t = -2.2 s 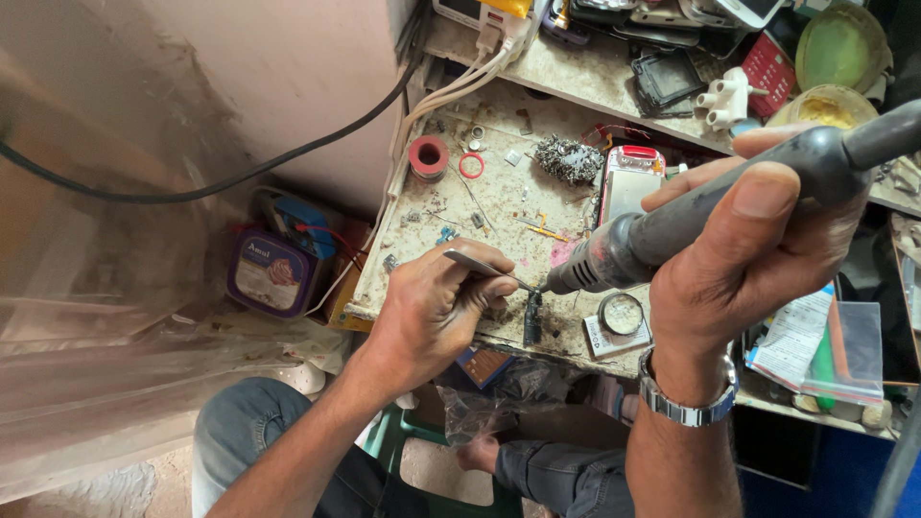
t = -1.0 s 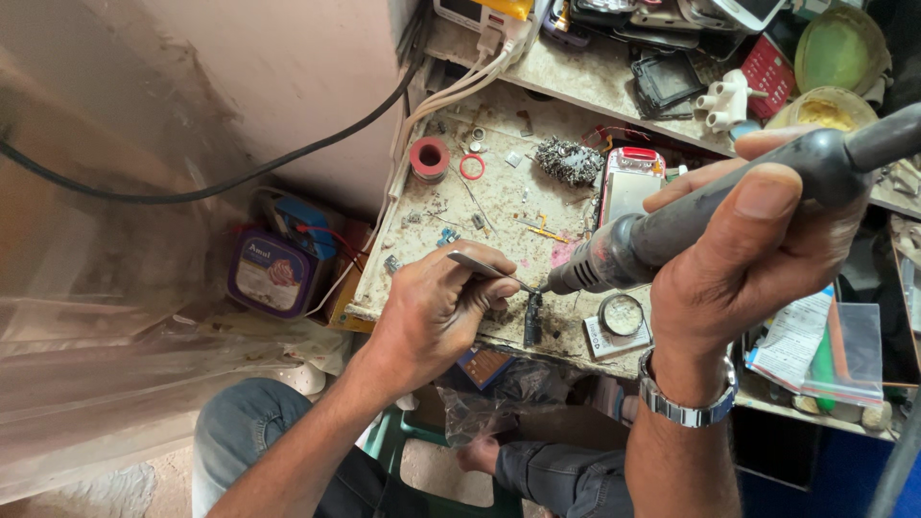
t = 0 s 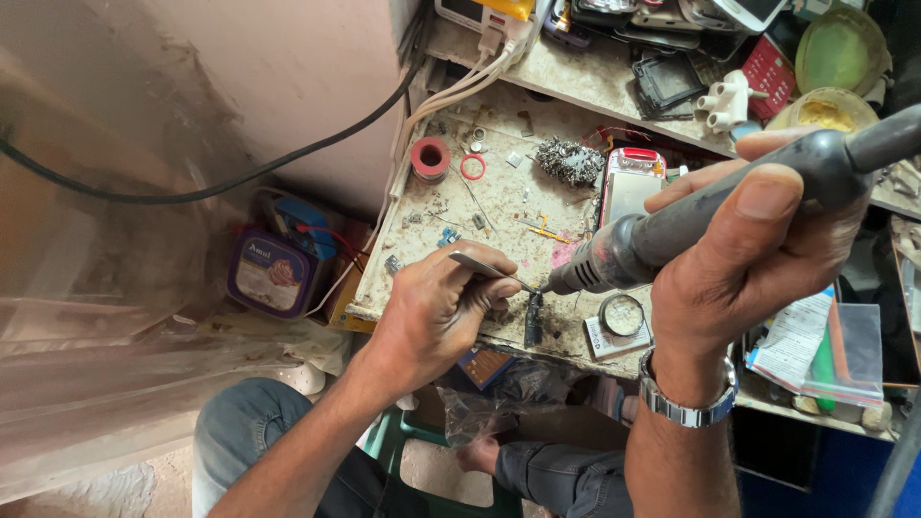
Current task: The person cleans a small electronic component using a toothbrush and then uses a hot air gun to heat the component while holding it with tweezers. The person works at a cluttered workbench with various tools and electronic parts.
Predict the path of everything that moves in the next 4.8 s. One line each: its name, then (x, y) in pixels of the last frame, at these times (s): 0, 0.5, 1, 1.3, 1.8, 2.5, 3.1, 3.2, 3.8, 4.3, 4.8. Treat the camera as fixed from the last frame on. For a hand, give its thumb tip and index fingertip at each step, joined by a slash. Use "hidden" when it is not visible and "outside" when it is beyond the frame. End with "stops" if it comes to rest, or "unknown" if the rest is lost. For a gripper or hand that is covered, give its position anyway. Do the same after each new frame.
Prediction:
grey hot air gun: (691, 220) (692, 220) (692, 219) (692, 219) (696, 216) (699, 215) (698, 215) (701, 215) (702, 215) (708, 216) (856, 260)
right hand: (771, 199)/(758, 161) (771, 201)/(756, 164) (771, 197)/(756, 162) (773, 194)/(754, 162) (779, 198)/(762, 161) (783, 200)/(764, 158) (786, 194)/(763, 156) (787, 197)/(766, 157) (793, 194)/(769, 157) (816, 190)/(783, 151) outside/(911, 269)

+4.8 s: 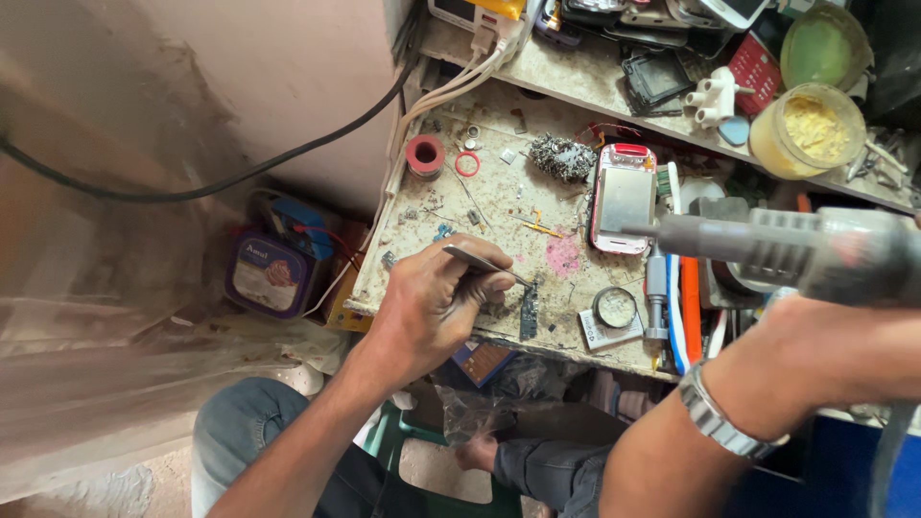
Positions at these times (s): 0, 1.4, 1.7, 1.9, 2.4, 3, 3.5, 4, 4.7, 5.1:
grey hot air gun: (842, 255) hidden outside outside outside outside outside stops
metal tweezers: (486, 266) (505, 239) (507, 236) (507, 234) (506, 229) (505, 230) (503, 230) (500, 232) (503, 234) (496, 241)
left hand: (497, 278)/(501, 261) (513, 250)/(517, 241) (512, 249)/(519, 242) (518, 248)/(521, 239) (518, 243)/(521, 238) (517, 244)/(520, 238) (516, 244)/(520, 238) (514, 245)/(517, 241) (516, 245)/(517, 239) (508, 254)/(513, 246)

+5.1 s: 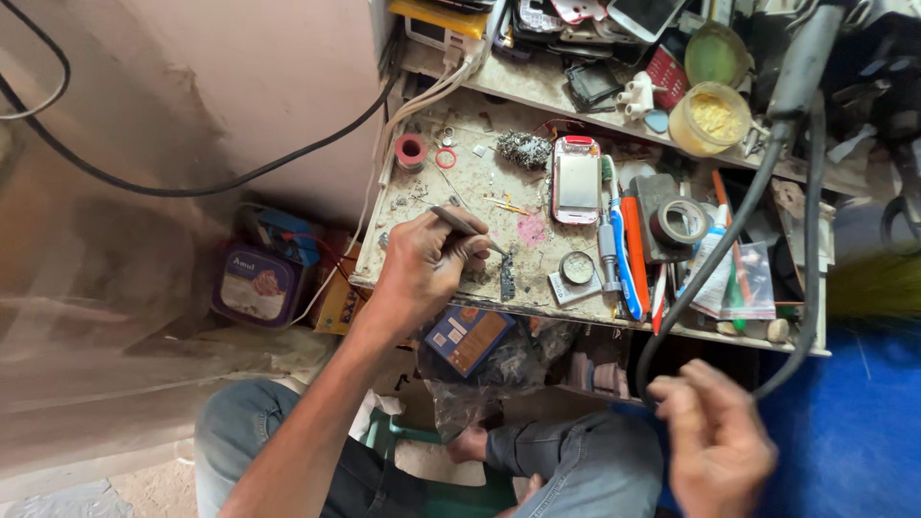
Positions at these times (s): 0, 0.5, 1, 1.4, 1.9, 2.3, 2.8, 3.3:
metal tweezers: (468, 230) (460, 237) (462, 237) (461, 236) (465, 237) (459, 229) (457, 189) hidden
left hand: (479, 241)/(482, 234) (472, 247)/(474, 240) (474, 246)/(476, 238) (473, 243)/(476, 238) (475, 247)/(479, 240) (477, 237)/(474, 226) (476, 201)/(473, 186) (458, 190)/(447, 184)
right hand: (680, 391)/(691, 368) (611, 467)/(618, 461) (612, 464)/(618, 458) (613, 464)/(618, 458) (614, 462)/(620, 457) (615, 458)/(622, 451) (559, 334)/(565, 327) (511, 267)/(533, 266)

